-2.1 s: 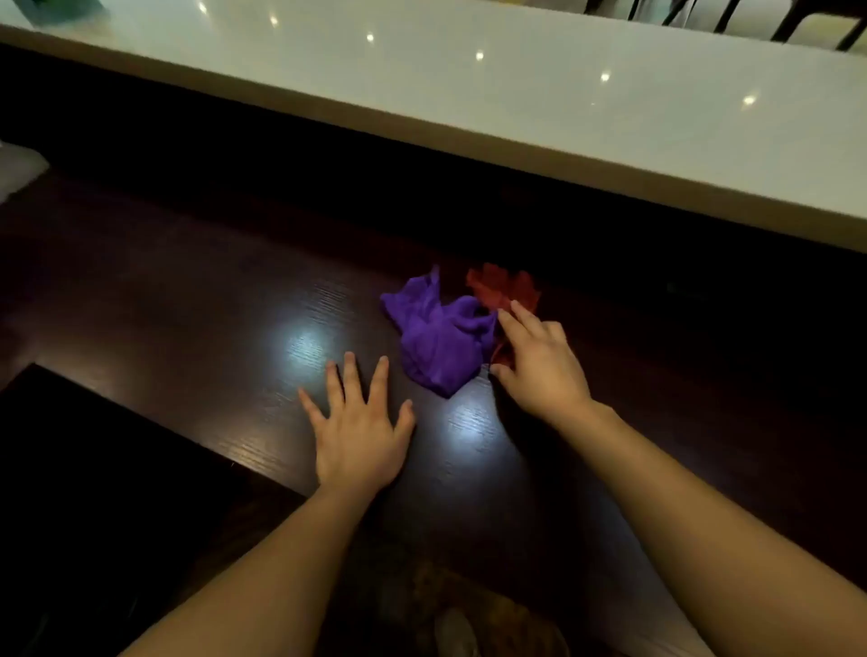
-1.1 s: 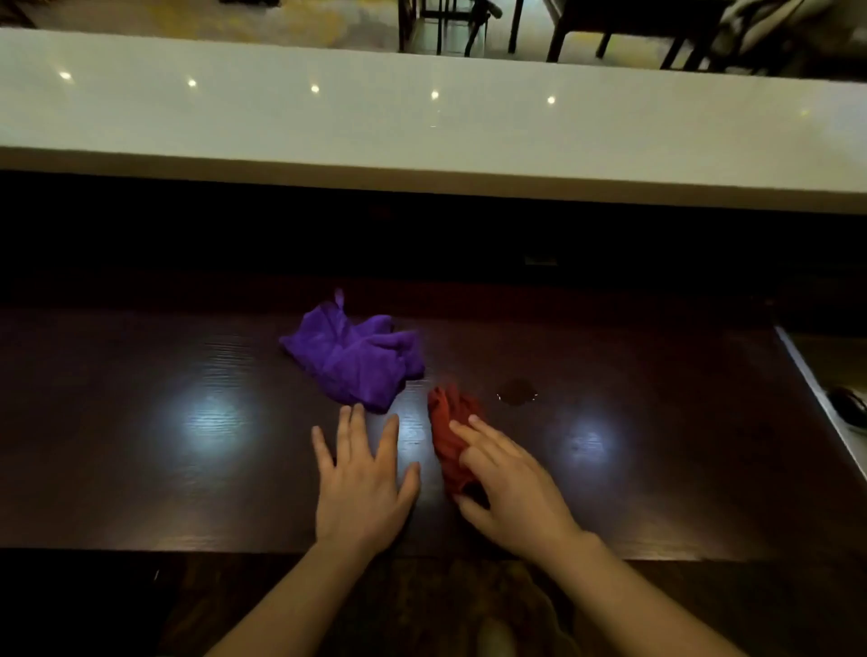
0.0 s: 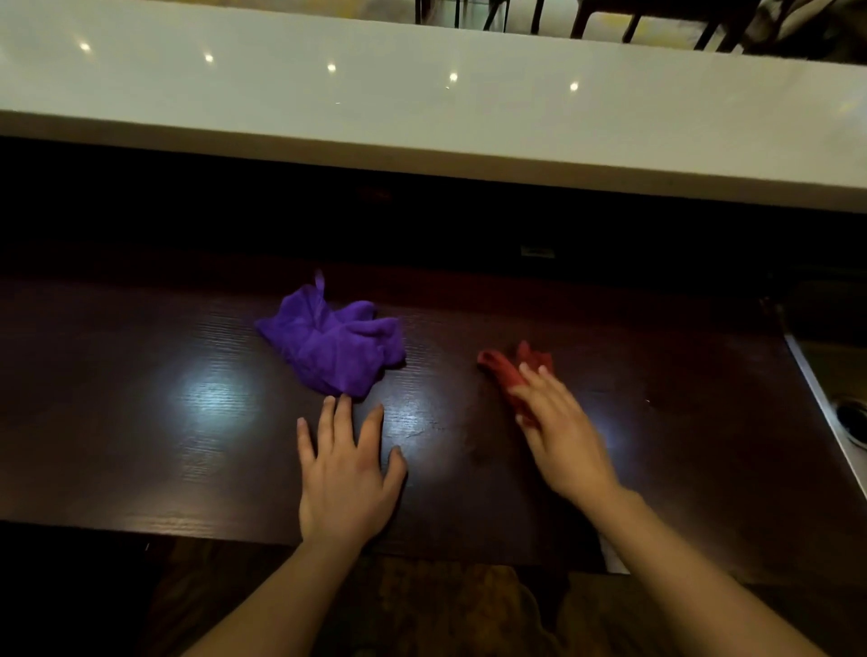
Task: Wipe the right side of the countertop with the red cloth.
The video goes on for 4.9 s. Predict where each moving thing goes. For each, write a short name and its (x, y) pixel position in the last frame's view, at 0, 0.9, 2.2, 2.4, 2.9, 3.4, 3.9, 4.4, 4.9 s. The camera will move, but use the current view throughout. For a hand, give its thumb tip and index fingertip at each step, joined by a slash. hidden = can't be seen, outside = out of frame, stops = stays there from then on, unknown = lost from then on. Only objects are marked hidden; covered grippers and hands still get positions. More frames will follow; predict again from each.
red cloth: (519, 375) (460, 396) (420, 429) (467, 338) (520, 361) (488, 351) (520, 358) (551, 389) (546, 382)
left hand: (394, 451)/(373, 410) (385, 447)/(372, 412) (380, 443)/(372, 412) (380, 443)/(372, 412) (380, 444)/(372, 412) (380, 444)/(372, 412) (381, 446)/(372, 413) (394, 452)/(371, 412) (460, 450)/(431, 412)
right hand: (522, 423)/(511, 386) (476, 442)/(459, 402) (412, 500)/(403, 454) (452, 377)/(451, 346) (504, 402)/(506, 371) (470, 391)/(473, 358) (494, 401)/(499, 368) (522, 438)/(526, 400) (526, 440)/(525, 396)

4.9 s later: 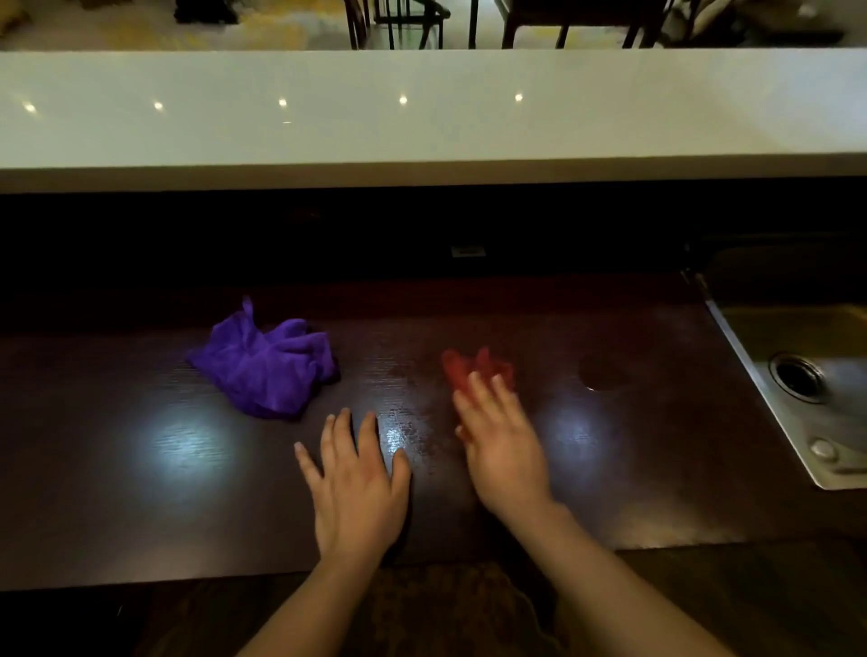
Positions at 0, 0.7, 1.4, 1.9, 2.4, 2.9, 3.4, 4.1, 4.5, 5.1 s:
red cloth: (478, 375) (480, 393) (542, 407) (538, 413) (568, 406) (530, 395) (507, 389) (529, 309) (480, 369) (582, 386)
right hand: (465, 435)/(460, 392) (494, 452)/(473, 413) (560, 471)/(532, 430) (568, 480)/(536, 441) (611, 467)/(569, 429) (564, 455)/(528, 418) (519, 446)/(505, 400) (526, 339)/(519, 309) (509, 417)/(479, 385) (595, 380)/(591, 362)

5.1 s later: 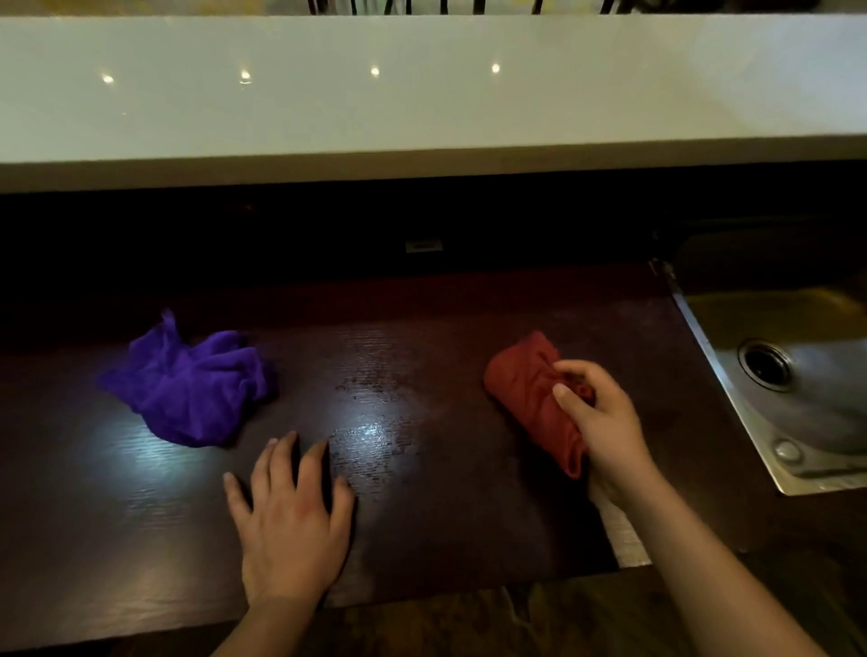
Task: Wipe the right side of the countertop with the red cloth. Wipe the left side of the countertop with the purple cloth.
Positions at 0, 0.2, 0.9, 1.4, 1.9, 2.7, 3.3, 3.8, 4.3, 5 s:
red cloth: (539, 398) (551, 402) (564, 350) (457, 378) (372, 427) (428, 420) (514, 391) (331, 312) (275, 320) (275, 320)
purple cloth: (188, 383) (188, 383) (188, 383) (188, 383) (188, 383) (188, 383) (188, 383) (188, 383) (188, 383) (306, 469)
left hand: (340, 485)/(321, 455) (340, 485)/(320, 453) (338, 483)/(320, 452) (338, 484)/(321, 453) (326, 483)/(303, 442) (323, 481)/(313, 451) (330, 485)/(314, 451) (334, 494)/(321, 455) (336, 500)/(322, 458) (247, 533)/(246, 509)
right hand: (553, 391)/(548, 371) (567, 394)/(569, 344) (542, 381)/(540, 347) (433, 427)/(417, 389) (365, 483)/(335, 451) (411, 473)/(388, 437) (479, 430)/(471, 392) (303, 346)/(288, 320) (203, 321)/(199, 294) (334, 523)/(288, 493)

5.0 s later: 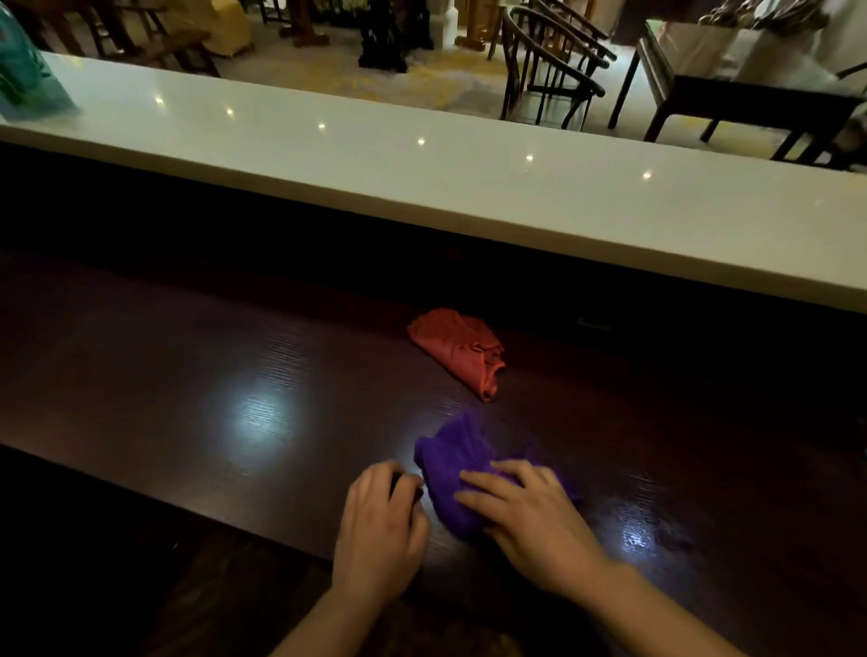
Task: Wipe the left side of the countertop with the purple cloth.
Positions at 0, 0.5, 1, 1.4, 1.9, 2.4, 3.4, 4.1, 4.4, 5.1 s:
purple cloth: (477, 477) (486, 481) (513, 481) (520, 498) (549, 516) (609, 556) (709, 595) (822, 556) (758, 563) (778, 466)
left hand: (419, 510)/(419, 491) (422, 496)/(414, 456) (435, 502)/(438, 452) (435, 499)/(437, 455) (435, 496)/(434, 455) (440, 498)/(433, 456) (510, 505)/(498, 463) stops
right hand: (487, 534)/(455, 491) (451, 527)/(450, 479) (476, 514)/(475, 469) (472, 532)/(484, 480) (499, 548)/(509, 497) (555, 577)/(566, 528) (658, 590)/(667, 555) (767, 514)/(806, 505) (703, 554)/(717, 524) (732, 443)/(766, 430)

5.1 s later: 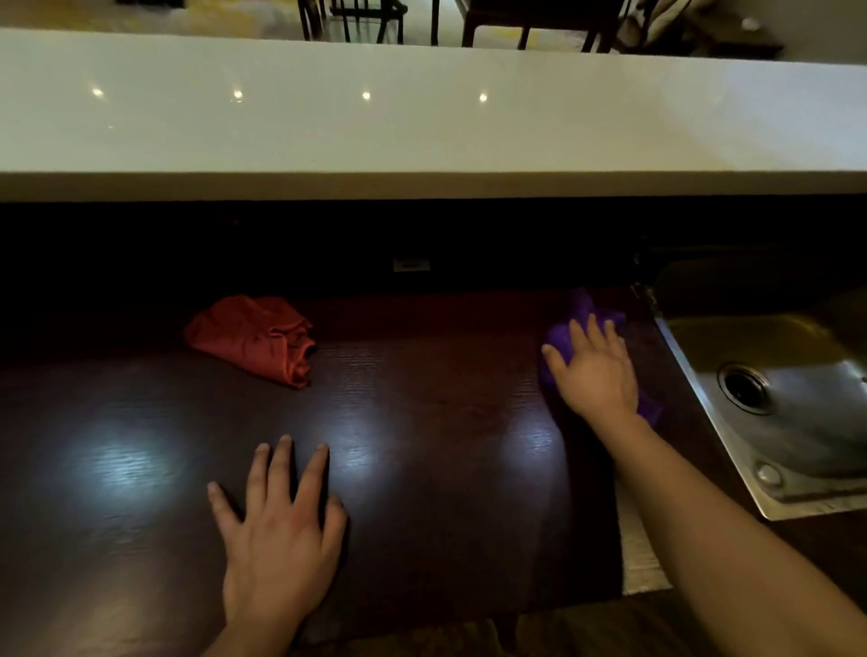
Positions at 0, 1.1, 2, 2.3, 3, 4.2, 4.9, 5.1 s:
purple cloth: (591, 359) (614, 364) (597, 389) (552, 335) (392, 353) (403, 401) (378, 424) (354, 443)
left hand: (335, 505)/(322, 459) (337, 500)/(324, 455) (335, 504)/(323, 460) (333, 507)/(322, 461) (330, 509)/(323, 458) (329, 510)/(307, 463) (214, 555)/(226, 497) (196, 542)/(189, 490)
right hand: (550, 351)/(578, 328) (580, 355)/(604, 334) (554, 395)/(565, 365) (505, 315)/(517, 293) (349, 377)/(346, 346) (363, 440)/(355, 403) (331, 438)/(343, 398) (291, 458)/(309, 413)

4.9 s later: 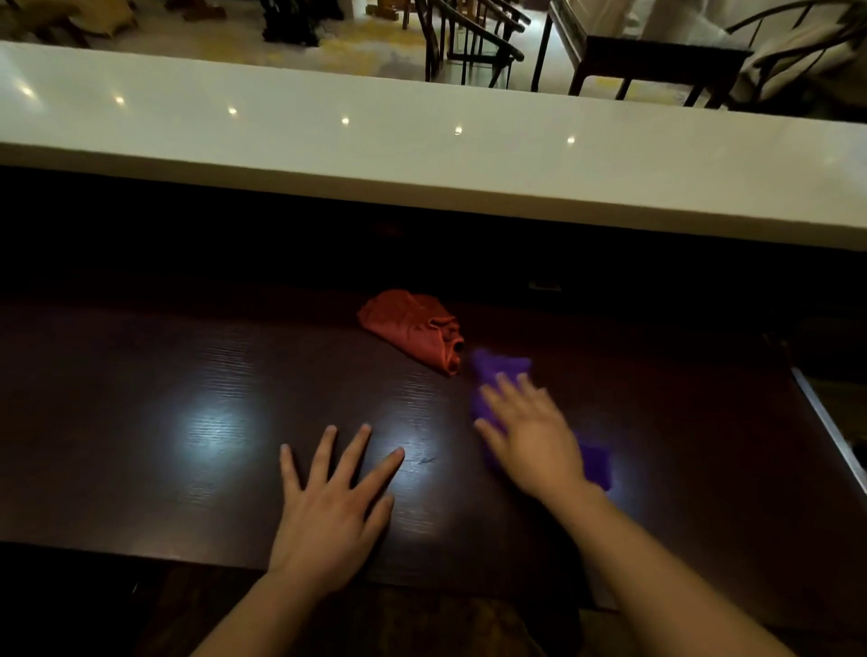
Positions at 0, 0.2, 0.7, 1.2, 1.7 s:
purple cloth: (523, 419) (504, 430) (387, 412) (382, 368) (378, 361)
left hand: (386, 500)/(393, 455) (372, 486)/(362, 443) (348, 485)/(341, 451) (311, 489)/(319, 447) (236, 435)/(217, 399)
right hand: (482, 423)/(489, 391) (451, 432)/(462, 398) (343, 433)/(347, 396) (332, 376)/(341, 347) (316, 381)/(334, 343)

